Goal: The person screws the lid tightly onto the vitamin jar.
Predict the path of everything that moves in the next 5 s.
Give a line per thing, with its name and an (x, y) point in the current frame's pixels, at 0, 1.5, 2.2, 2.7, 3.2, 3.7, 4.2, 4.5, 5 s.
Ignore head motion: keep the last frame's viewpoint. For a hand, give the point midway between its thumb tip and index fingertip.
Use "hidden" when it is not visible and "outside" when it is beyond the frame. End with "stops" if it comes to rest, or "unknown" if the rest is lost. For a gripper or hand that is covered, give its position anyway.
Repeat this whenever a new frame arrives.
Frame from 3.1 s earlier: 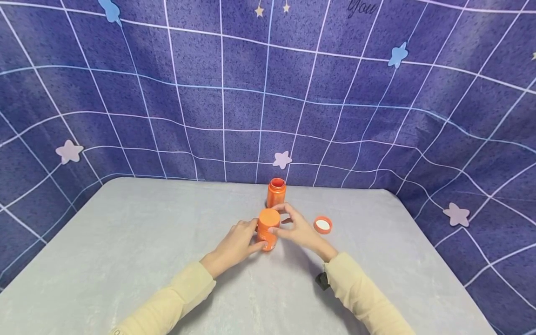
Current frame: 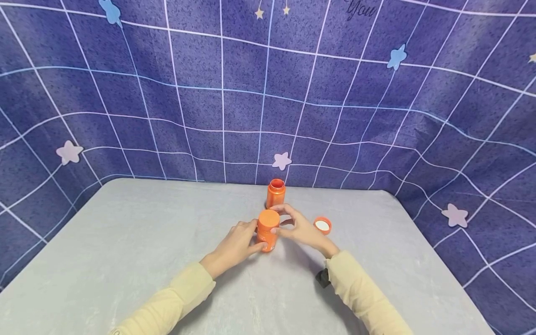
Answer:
orange vitamin jar: (267, 238) (268, 239) (267, 239) (267, 239) (267, 239) (267, 239) (257, 231) (246, 225) (232, 217)
orange screw lid: (269, 218) hidden (269, 218) (269, 219) (269, 219) (269, 218) (258, 214) (246, 209) (232, 201)
left hand: (259, 236) (259, 236) (259, 236) (258, 237) (259, 236) (259, 235) (248, 230) (238, 226) (224, 219)

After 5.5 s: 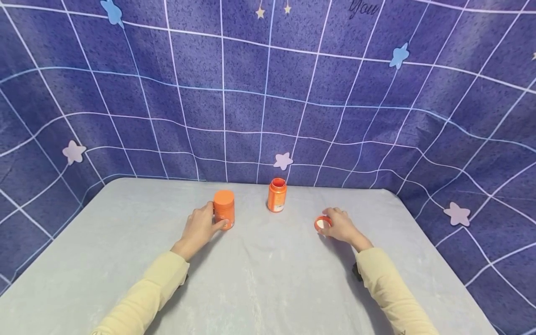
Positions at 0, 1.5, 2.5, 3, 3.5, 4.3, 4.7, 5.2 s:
orange vitamin jar with white label: (277, 196) (277, 196) (277, 196) (278, 198) (278, 199) (276, 205) (276, 209) (275, 218)
orange screw lid with white liner: (322, 223) (323, 219) (317, 214) (314, 214) (311, 211) (309, 209) (306, 210) (300, 213)
left hand: (216, 216) (241, 195) (263, 198) (269, 195) (269, 196) (268, 201) (267, 207) (266, 215)
right hand: (316, 222) (316, 218) (310, 215) (308, 214) (306, 212) (302, 209) (299, 211) (295, 214)

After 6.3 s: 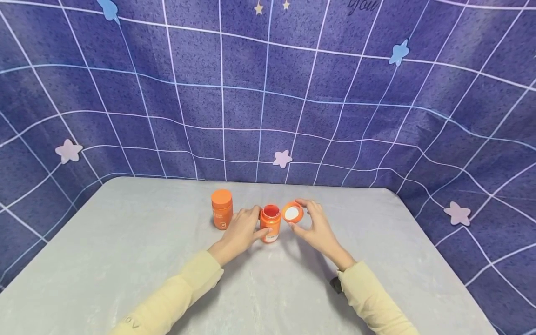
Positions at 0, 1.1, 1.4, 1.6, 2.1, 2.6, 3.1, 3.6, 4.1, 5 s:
orange screw lid with white liner: (292, 212) (288, 216) (289, 215) (288, 216) (287, 214) (286, 212) (279, 212) (272, 213) (270, 214) (269, 216)
left hand: (261, 222) (258, 229) stops
right hand: (287, 213) (283, 217) (283, 217) (283, 217) (282, 216) (280, 214) (276, 212) (269, 215) (266, 217) (264, 219)

